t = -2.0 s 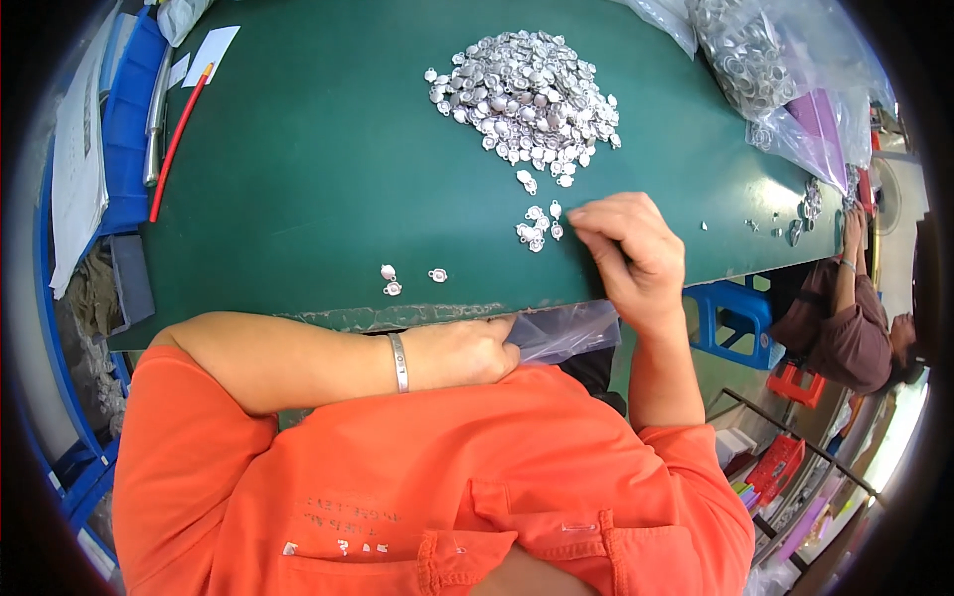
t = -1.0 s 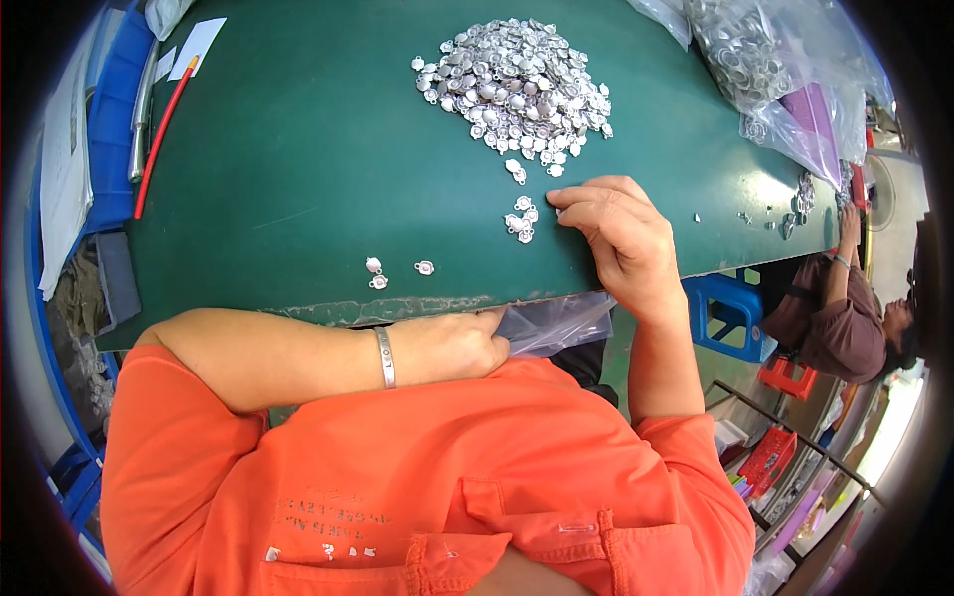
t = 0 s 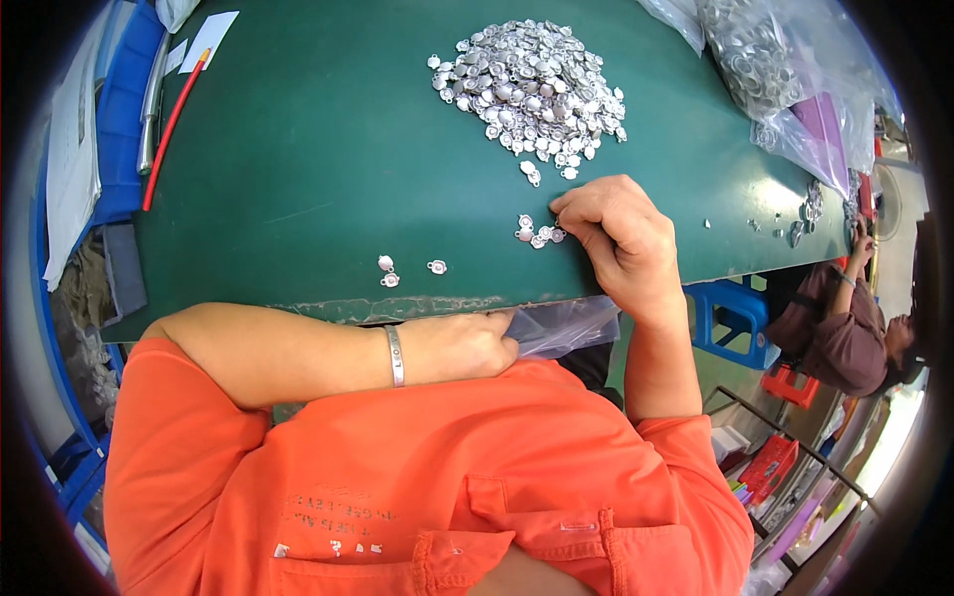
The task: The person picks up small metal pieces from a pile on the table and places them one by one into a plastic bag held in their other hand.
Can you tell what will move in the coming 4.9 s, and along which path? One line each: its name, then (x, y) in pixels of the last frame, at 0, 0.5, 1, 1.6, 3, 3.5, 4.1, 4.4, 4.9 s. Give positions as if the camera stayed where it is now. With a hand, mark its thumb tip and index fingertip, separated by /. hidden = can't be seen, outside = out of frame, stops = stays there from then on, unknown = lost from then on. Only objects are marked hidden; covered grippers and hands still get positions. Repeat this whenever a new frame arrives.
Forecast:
small silver metal piece: (555, 215) (597, 234) hidden hidden hidden hidden hidden hidden hidden
small silver metal piece: (525, 221) (525, 221) (525, 221) (525, 221) (514, 228) (525, 255) hidden hidden hidden
right hand: (580, 213)/(571, 213) (590, 236)/(600, 215) (568, 240)/(574, 229) (560, 239)/(573, 233) (535, 225)/(532, 213) (544, 259)/(548, 248) (564, 272)/(544, 267) (554, 215)/(513, 191) (599, 218)/(599, 209)

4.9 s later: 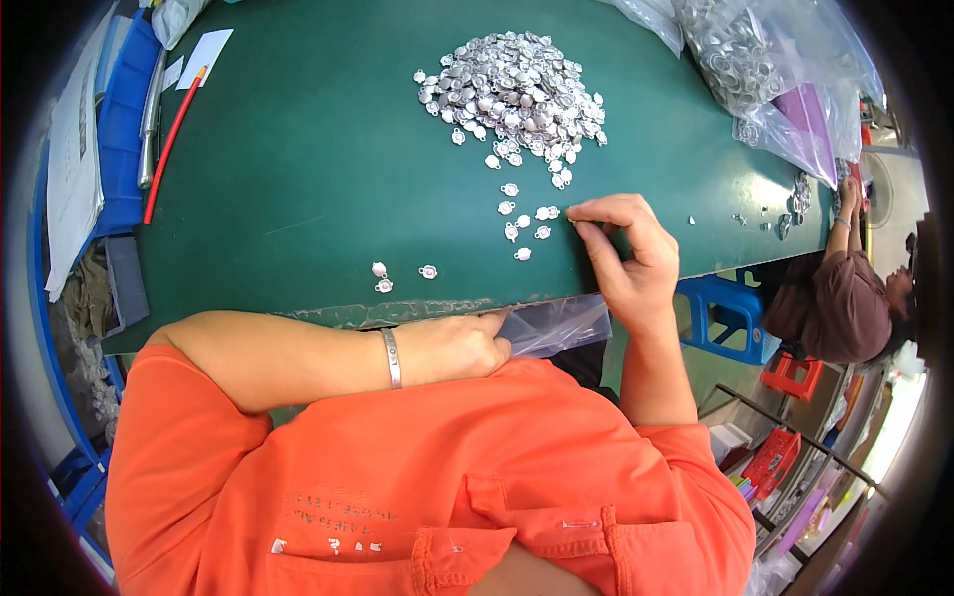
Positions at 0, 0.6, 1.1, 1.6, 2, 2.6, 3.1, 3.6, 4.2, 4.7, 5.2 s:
small silver metal piece: (553, 212) (572, 216) (564, 239) hidden hidden hidden hidden hidden hidden hidden hidden
small silver metal piece: (572, 221) (560, 291) (560, 291) hidden hidden hidden hidden hidden hidden hidden hidden
small silver metal piece: (523, 221) (523, 221) (523, 221) (523, 221) (523, 221) (547, 237) hidden hidden hidden hidden hidden
small silver metal piece: hidden hidden hidden hidden hidden (536, 189) (546, 212) (568, 235) hidden hidden hidden
left hand: (482, 366)/(479, 350) (481, 367)/(481, 348) (481, 365)/(481, 348) (482, 364)/(480, 346) (481, 364)/(481, 347) (480, 364)/(478, 345) (484, 366)/(480, 349) (483, 363)/(480, 347) (480, 362)/(481, 345) (481, 354)/(482, 336) (492, 344)/(517, 330)
right hand: (583, 221)/(582, 212) (590, 222)/(583, 214) (575, 241)/(583, 236) (551, 242)/(554, 236) (550, 220)/(553, 215) (555, 235)/(562, 232) (558, 215)/(567, 213) (610, 230)/(612, 225) (592, 227)/(594, 224) (597, 383)/(582, 382) (483, 306)/(478, 290)

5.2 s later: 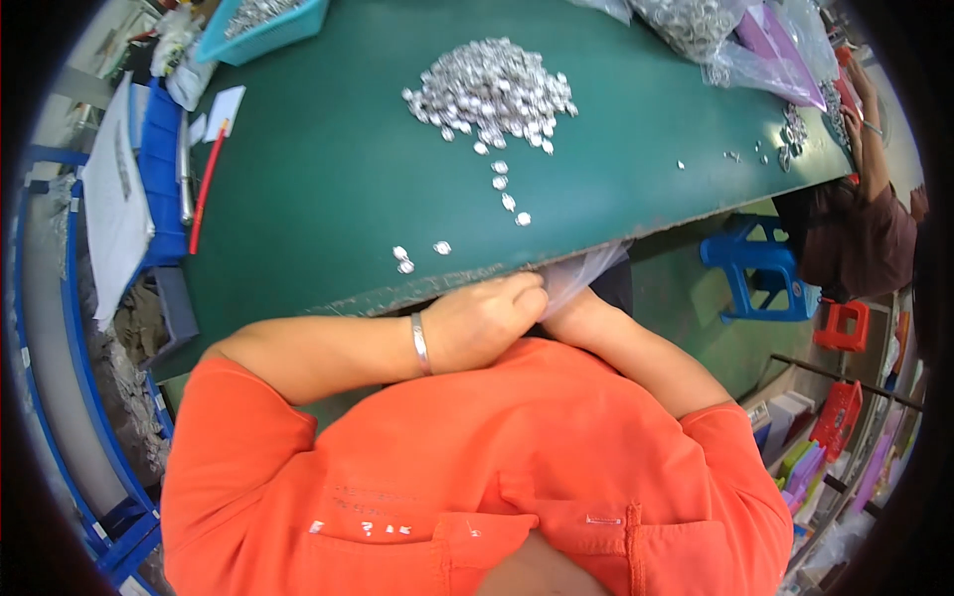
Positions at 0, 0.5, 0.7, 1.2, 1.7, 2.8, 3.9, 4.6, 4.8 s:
clear plastic bag: (575, 277) (570, 271) (569, 271) (528, 289) (584, 284) (572, 305) (566, 304) stops
small silver metal piece: hidden hidden hidden hidden hidden hidden (535, 203) (537, 248) (537, 248)
left hand: (518, 318)/(539, 301) (523, 319)/(537, 306) (521, 319)/(532, 305) (518, 345)/(539, 332) (512, 349)/(505, 332) (522, 349)/(516, 337) (510, 350)/(507, 337) stops
right hand: (512, 294)/(505, 282) (475, 257)/(471, 241) (513, 286)/(508, 272) (563, 314)/(553, 309) (568, 329)/(561, 317) (552, 238)/(536, 230) (553, 212)/(555, 200) (559, 233)/(563, 226) (546, 197)/(548, 191)

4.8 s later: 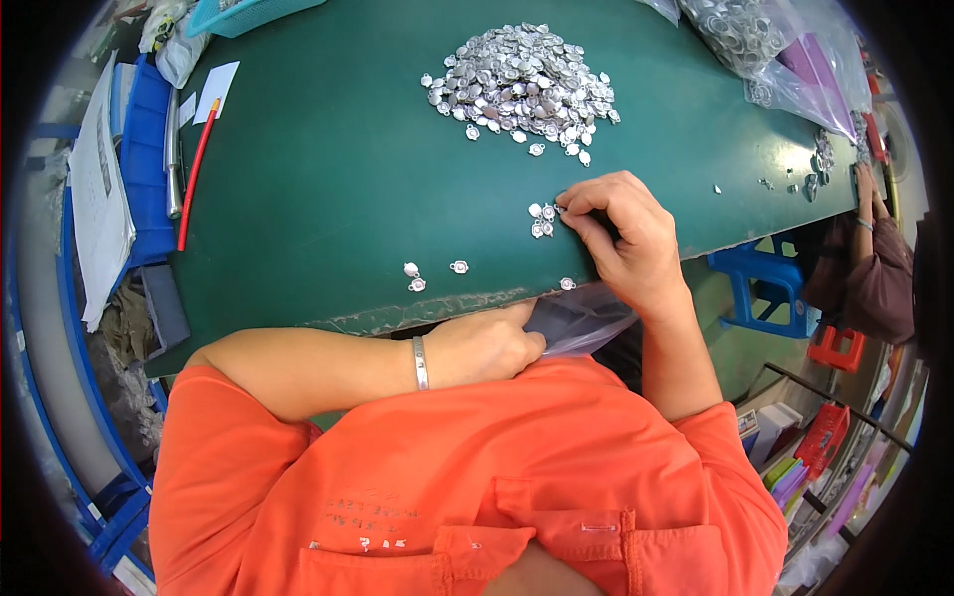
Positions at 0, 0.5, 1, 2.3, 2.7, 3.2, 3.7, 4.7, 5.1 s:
small silver metal piece: (559, 207) (563, 270) stops
small silver metal piece: (535, 210) (535, 210) (535, 210) (534, 222) (545, 205) (556, 207) (556, 216) (540, 234) (563, 232)
right hand: (573, 212)/(578, 208) (568, 222)/(572, 209) (571, 246)/(579, 236) (552, 220)/(553, 213) (565, 204)/(558, 193) (570, 208)/(585, 177) (570, 217)/(585, 187) (556, 231)/(559, 227) (572, 237)/(593, 212)

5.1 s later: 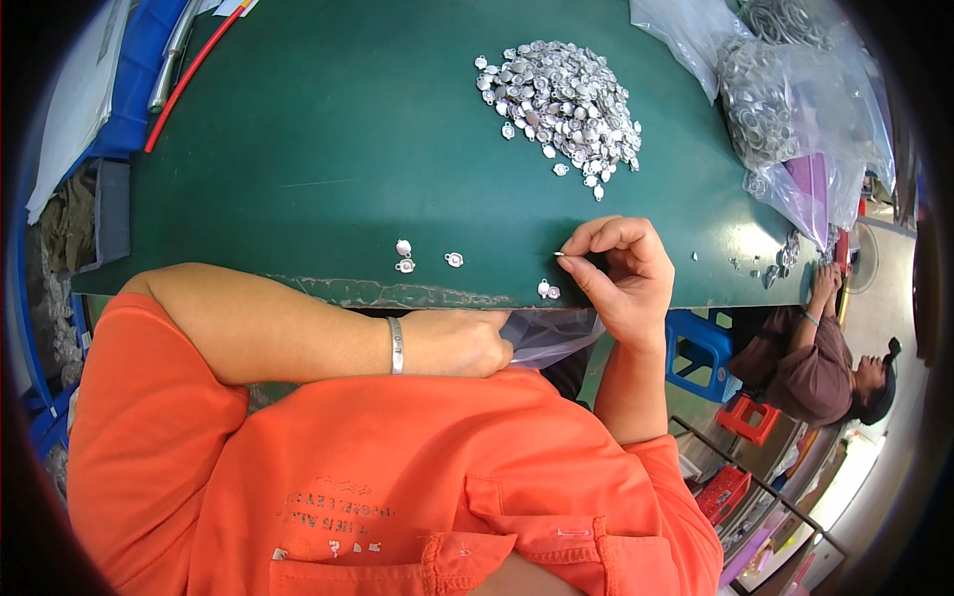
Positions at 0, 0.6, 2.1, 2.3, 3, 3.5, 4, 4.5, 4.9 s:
clear plastic bag: (550, 337) (539, 335) (546, 333) (541, 333) stops
small silver metal piece: hidden hidden (593, 273) (593, 273) (576, 284) hidden hidden hidden hidden
small silver metal piece: hidden hidden (608, 255) (608, 255) (608, 255) (578, 308) hidden hidden hidden
small silver metal piece: hidden hidden (579, 256) (579, 256) (579, 256) (579, 256) (579, 256) (580, 243) (591, 273)
right hand: (562, 260)/(593, 244) (584, 311)/(549, 297) (635, 275)/(638, 271) (628, 291)/(638, 289) (590, 288)/(605, 291) (587, 301)/(600, 302) (574, 269)/(594, 273) (583, 251)/(597, 254) (615, 276)/(631, 286)

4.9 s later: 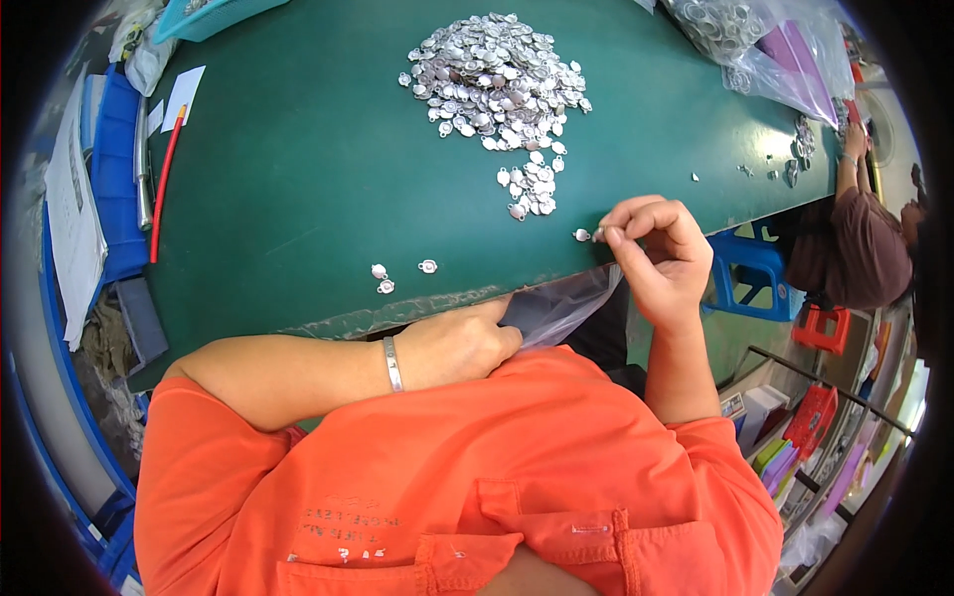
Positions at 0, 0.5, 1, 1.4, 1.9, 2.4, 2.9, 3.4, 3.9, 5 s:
clear plastic bag: (556, 307) (549, 314) (550, 312) (555, 311) (553, 312) (545, 316) (537, 318) (548, 314) (554, 313) (555, 309)
small silver metal piece: hidden hidden hidden (559, 234) (560, 238) (541, 312) hidden hidden hidden hidden
right hand: (609, 230)/(628, 234) (569, 258)/(565, 256) (559, 231)/(563, 227) (597, 251)/(610, 253) (575, 238)/(581, 238) (558, 293)/(567, 290) (544, 280)/(549, 275) (554, 277)/(559, 275) (552, 225)/(547, 219) (571, 229)/(573, 228)

